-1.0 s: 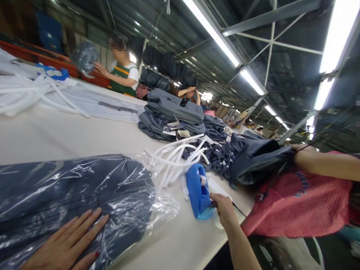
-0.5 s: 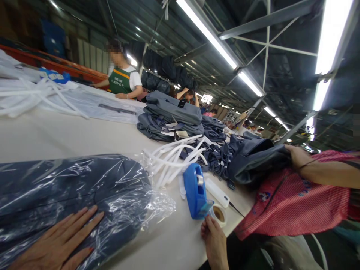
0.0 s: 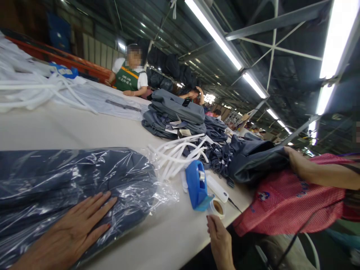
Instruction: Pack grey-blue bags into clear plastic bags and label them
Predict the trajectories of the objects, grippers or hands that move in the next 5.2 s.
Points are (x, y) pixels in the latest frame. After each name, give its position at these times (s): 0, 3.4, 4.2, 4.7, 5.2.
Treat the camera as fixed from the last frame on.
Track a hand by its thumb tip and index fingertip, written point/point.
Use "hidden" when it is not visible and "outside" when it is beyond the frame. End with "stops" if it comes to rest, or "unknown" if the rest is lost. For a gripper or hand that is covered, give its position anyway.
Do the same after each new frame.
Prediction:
grey-blue bag in clear plastic bag: (65, 199) outside outside hidden outside

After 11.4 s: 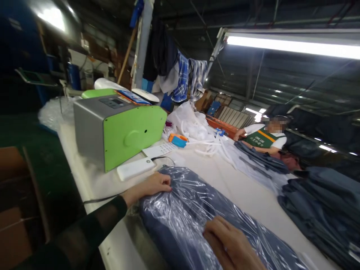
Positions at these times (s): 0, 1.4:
grey-blue bag in clear plastic bag: (211, 225) (200, 212)
left hand: (170, 189)/(165, 188) (168, 181)/(170, 183)
right hand: (199, 225)/(199, 236) (171, 189)/(172, 187)

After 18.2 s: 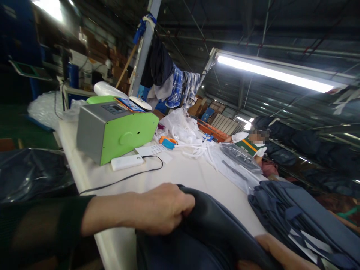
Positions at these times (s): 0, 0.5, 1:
left hand: (175, 214)/(178, 217) (187, 201)/(188, 199) (179, 192)/(175, 192)

